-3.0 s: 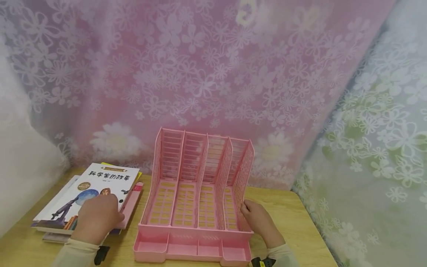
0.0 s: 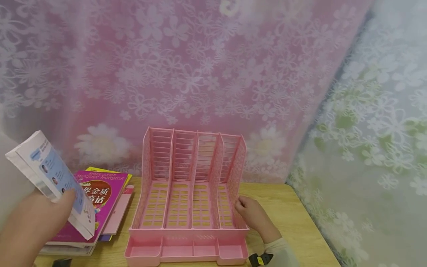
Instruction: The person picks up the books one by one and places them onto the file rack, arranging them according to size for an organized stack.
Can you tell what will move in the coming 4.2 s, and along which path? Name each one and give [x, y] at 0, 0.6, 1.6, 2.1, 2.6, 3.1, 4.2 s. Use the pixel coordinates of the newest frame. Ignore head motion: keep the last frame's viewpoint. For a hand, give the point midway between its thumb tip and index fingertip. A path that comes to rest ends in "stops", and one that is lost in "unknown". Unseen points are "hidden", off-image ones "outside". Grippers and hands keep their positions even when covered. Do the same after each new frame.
white paperback with blue illustration: hidden [99, 181] [103, 186] [107, 187] [112, 185] [115, 183] [118, 183]

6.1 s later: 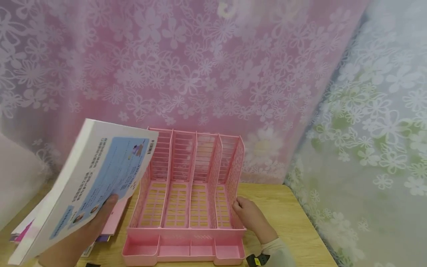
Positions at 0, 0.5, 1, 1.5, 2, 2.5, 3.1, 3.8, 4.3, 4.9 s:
white paperback with blue illustration: hidden [130, 170] [135, 174] [142, 182] [139, 184] [137, 187] [139, 187] [146, 184] [149, 185] [159, 184]

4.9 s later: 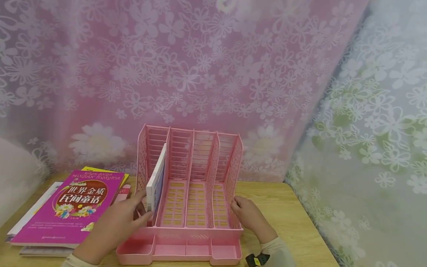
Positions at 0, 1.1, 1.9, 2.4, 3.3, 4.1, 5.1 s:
left hand: [158, 203] [159, 205] [159, 196] [164, 201] [162, 199] [137, 214] [112, 205]

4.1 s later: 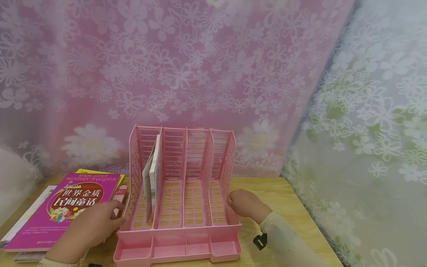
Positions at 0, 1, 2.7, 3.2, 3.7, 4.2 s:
magenta paperback book: [65, 209] [65, 209] [71, 211] [89, 205] [92, 190] [82, 178]
left hand: [134, 214] [108, 206] [104, 216] [104, 207] [103, 187] [86, 181]

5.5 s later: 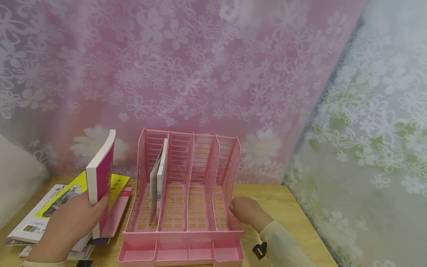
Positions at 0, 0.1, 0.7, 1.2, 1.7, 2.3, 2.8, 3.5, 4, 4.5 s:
magenta paperback book: [102, 182] [102, 182] [106, 181] [108, 181] [115, 181] stops

